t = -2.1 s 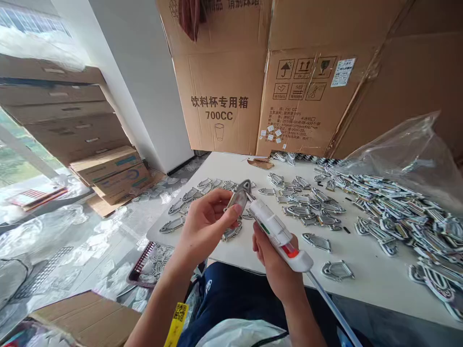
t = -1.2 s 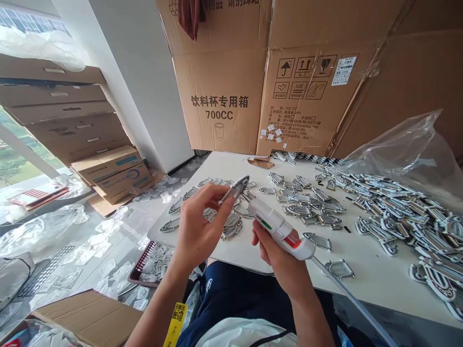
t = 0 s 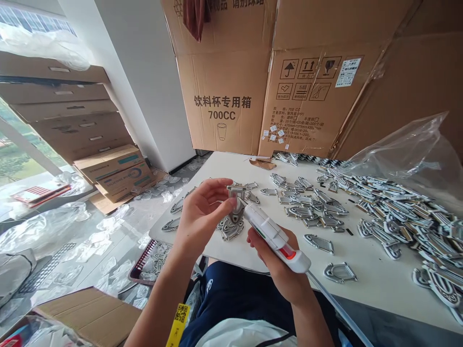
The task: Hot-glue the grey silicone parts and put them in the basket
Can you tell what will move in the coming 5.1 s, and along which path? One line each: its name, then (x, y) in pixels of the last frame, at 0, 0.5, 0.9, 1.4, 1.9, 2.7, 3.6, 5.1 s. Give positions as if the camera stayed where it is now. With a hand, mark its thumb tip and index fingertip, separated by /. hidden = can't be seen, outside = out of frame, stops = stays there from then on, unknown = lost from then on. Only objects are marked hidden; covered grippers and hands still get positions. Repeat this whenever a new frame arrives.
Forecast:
white hot glue gun: (274, 236) (278, 236) (279, 235) (280, 234) (273, 227) (296, 233) (296, 231) (256, 263)
grey arch-shaped silicone part: (237, 200) (238, 205) (240, 205) (240, 205) (230, 200) (252, 217) (255, 216) hidden
left hand: (240, 199)/(235, 184) (241, 199)/(240, 188) (241, 201)/(241, 189) (241, 202)/(241, 189) (228, 201)/(239, 196) (255, 208)/(250, 199) (247, 193)/(234, 194) (295, 247)/(310, 248)
right hand: (248, 226)/(251, 245) (251, 223)/(257, 248) (252, 226)/(260, 256) (254, 225)/(260, 254) (252, 221)/(250, 239) (260, 226)/(253, 227) (260, 220)/(256, 221) (227, 252)/(235, 256)

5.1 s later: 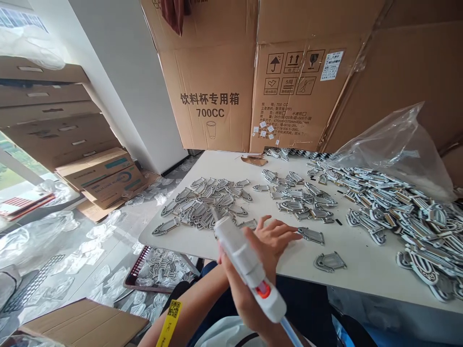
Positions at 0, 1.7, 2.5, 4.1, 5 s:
white hot glue gun: (246, 263) (288, 233) (277, 224) (289, 237) (297, 226)
grey arch-shaped silicone part: (311, 235) (248, 196) (244, 197) (248, 226) (263, 210)
left hand: (287, 242)/(301, 242) (258, 202)/(244, 200) (252, 201)/(241, 204) unknown
right hand: (216, 254)/(225, 257) (257, 221)/(253, 234) (252, 212)/(250, 220) (253, 221)/(250, 234) (268, 212)/(266, 229)

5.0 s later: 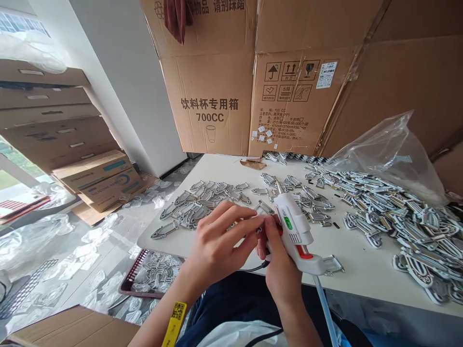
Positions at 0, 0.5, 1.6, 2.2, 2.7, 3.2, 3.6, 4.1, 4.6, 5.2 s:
white hot glue gun: (296, 229) (294, 228) (267, 231) (269, 234) (271, 236) (271, 235) (270, 234) (272, 232) stops
grey arch-shaped silicone part: (263, 214) (258, 214) (233, 197) (233, 199) (235, 199) (234, 199) (234, 199) (231, 196) (226, 192) (219, 192)
left hand: (254, 224)/(268, 224) (258, 222)/(267, 217) (236, 199)/(234, 194) (238, 200)/(236, 196) (238, 200)/(236, 197) (238, 200)/(235, 196) (238, 201)/(235, 197) (232, 199)/(232, 196) (225, 194)/(224, 190) (223, 192)/(217, 192)
right hand: (268, 215)/(266, 233) (265, 215)/(264, 233) (242, 222)/(240, 245) (244, 224)/(244, 247) (245, 224)/(248, 247) stops

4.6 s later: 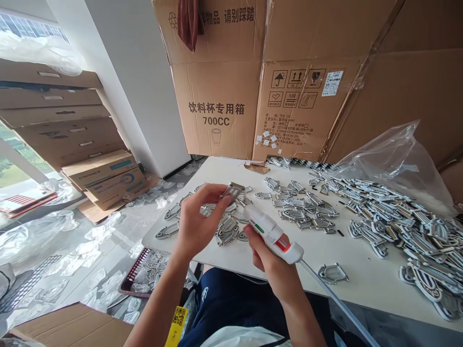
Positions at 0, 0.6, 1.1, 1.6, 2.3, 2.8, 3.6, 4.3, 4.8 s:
white hot glue gun: (278, 236) (280, 235) (271, 237) (270, 238) (269, 245) (264, 240) (286, 235) stops
left hand: (231, 196)/(230, 192) (229, 194)/(223, 194) (232, 197)/(229, 193) (238, 203)/(229, 200) (238, 206)/(230, 204) (233, 204)/(231, 202) (228, 194)/(230, 184) (236, 198)/(238, 181) (232, 200)/(243, 189)

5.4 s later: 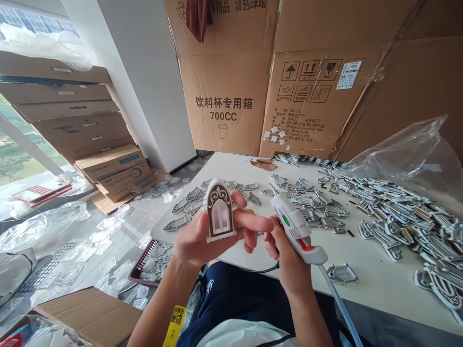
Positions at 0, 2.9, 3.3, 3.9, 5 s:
white hot glue gun: (296, 227) (236, 264) (278, 251) (276, 238) (283, 238)
grey arch-shaped silicone part: (342, 274) (302, 262) (279, 232) (241, 183) (248, 191)
left hand: (203, 216)/(240, 210) (304, 269)/(299, 259) unknown
right hand: (270, 214)/(267, 233) (221, 262)/(234, 269) (252, 234)/(256, 256) (253, 223)/(251, 244) (257, 220)/(261, 238)

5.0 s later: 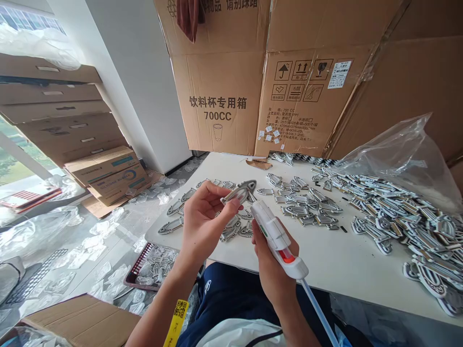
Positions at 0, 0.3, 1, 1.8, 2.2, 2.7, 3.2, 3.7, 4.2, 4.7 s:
white hot glue gun: (277, 237) (278, 237) (282, 231) (283, 235) (292, 237) (283, 235) (274, 234) (274, 235) (279, 236) (283, 237)
grey arch-shaped silicone part: (239, 193) (239, 194) (242, 191) (237, 188) (232, 188) (223, 191) (234, 193) (237, 201) (239, 203) (239, 205)
left hand: (241, 198)/(229, 199) (242, 200)/(233, 200) (237, 199)/(235, 197) (237, 190)/(226, 192) (239, 192)/(238, 186) (236, 190)/(225, 179) (235, 192)/(227, 191) (239, 198)/(237, 188) (241, 201)/(239, 192) (243, 203)/(238, 194)
right hand: (251, 220)/(256, 238) (255, 221)/(260, 228) (257, 219)/(263, 231) (256, 224)/(261, 231) (261, 224)/(262, 232) (255, 223)/(259, 242) (249, 225)/(255, 245) (248, 224)/(254, 244) (252, 225)/(256, 243) (254, 227)/(259, 246)

